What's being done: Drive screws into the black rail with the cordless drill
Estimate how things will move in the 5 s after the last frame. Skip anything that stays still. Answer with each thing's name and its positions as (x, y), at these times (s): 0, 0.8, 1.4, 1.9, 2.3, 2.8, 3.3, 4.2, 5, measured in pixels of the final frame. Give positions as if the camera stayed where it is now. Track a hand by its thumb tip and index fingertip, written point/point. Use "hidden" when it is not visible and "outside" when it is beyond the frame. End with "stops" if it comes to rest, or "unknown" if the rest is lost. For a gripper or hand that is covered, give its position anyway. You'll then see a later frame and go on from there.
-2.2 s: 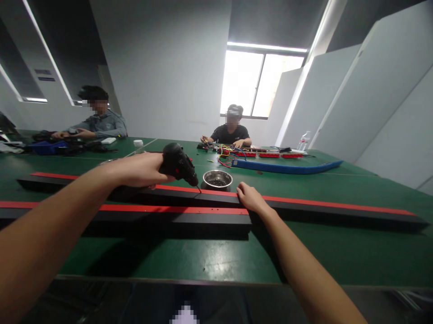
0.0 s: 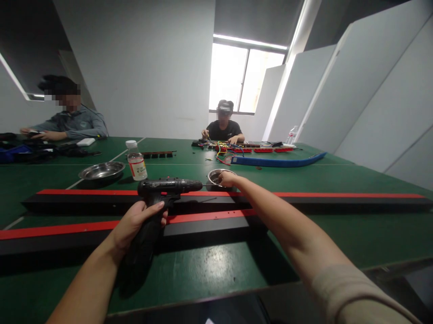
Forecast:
black cordless drill: (153, 209) (153, 208) (156, 211) (157, 211) (154, 210) (153, 202) (176, 181) (211, 151) (189, 174)
small black screw: hidden (225, 184) (226, 189) (224, 192) (224, 191) (222, 195) (220, 195) (217, 196) hidden

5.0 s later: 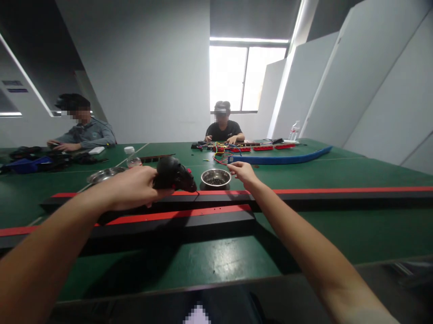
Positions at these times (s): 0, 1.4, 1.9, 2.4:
black cordless drill: (169, 176) (153, 204) (151, 202) (149, 200)
left hand: (169, 195)/(164, 191) (163, 198)/(165, 207) unknown
right hand: (226, 166)/(227, 170) (218, 211)/(212, 198) (221, 174)/(218, 176) (215, 187)/(217, 187)

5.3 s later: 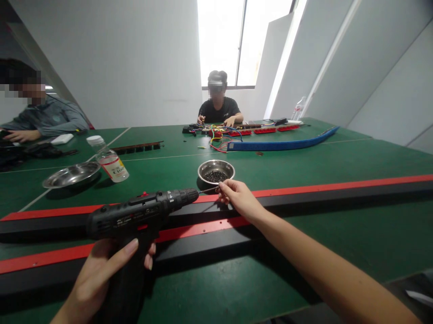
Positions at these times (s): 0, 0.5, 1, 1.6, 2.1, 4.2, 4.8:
black cordless drill: hidden hidden outside (50, 195) hidden (112, 164) (118, 186)
long black rail with red strip: (277, 201) (277, 201) (277, 201) (277, 201) (277, 201) (273, 200) (293, 199)
small black screw: (219, 187) (193, 195) (157, 207) (158, 205) hidden hidden hidden
right hand: (217, 182)/(219, 192) (214, 187)/(216, 196) (212, 196)/(213, 204) (212, 196)/(212, 204) (212, 197)/(212, 204) (276, 185)/(275, 187) (304, 183)/(308, 188)

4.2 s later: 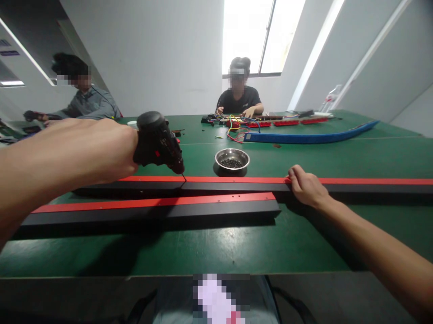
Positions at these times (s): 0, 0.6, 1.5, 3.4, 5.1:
black cordless drill: (154, 141) (157, 159) (160, 181) hidden hidden
long black rail with red strip: (284, 187) (304, 188) (295, 188) stops
small black screw: hidden hidden (233, 148) (240, 167) hidden
right hand: (289, 175)/(288, 177) (319, 175)/(323, 180) (230, 156)/(234, 157) (242, 163)/(239, 174) (231, 181)/(230, 190)

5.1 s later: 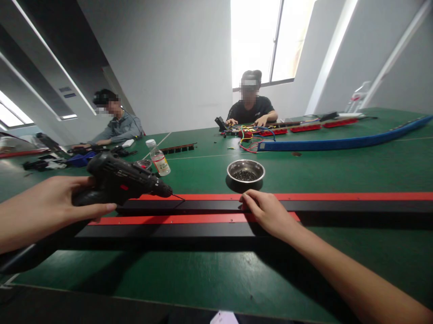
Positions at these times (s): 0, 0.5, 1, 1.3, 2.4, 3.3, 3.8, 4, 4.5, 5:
black cordless drill: hidden hidden (150, 155) (149, 155) hidden (127, 194) (165, 207) (164, 211) (168, 215) (168, 215)
small black screw: hidden hidden hidden hidden hidden hidden hidden (241, 174) (250, 194) (252, 195)
right hand: (244, 197)/(243, 207) (245, 197)/(245, 206) (245, 198)/(245, 207) (244, 200)/(248, 210) (252, 185)/(251, 192) unknown

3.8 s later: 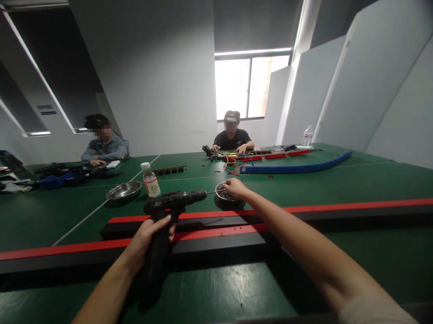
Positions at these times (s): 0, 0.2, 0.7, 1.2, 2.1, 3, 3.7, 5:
black cordless drill: (162, 223) (161, 227) (164, 232) stops
small black screw: hidden (228, 193) (236, 209) (237, 210) (235, 209) stops
left hand: (172, 217)/(172, 227) (172, 221)/(172, 229) (174, 233)/(172, 227) (178, 235)/(174, 227) (176, 234)/(173, 226) stops
right hand: (222, 187)/(224, 191) (225, 194)/(227, 197) (235, 206)/(236, 216) (236, 205)/(238, 216) (235, 207)/(235, 216) (236, 208)/(235, 215) (236, 206)/(237, 216) (277, 209)/(283, 209)

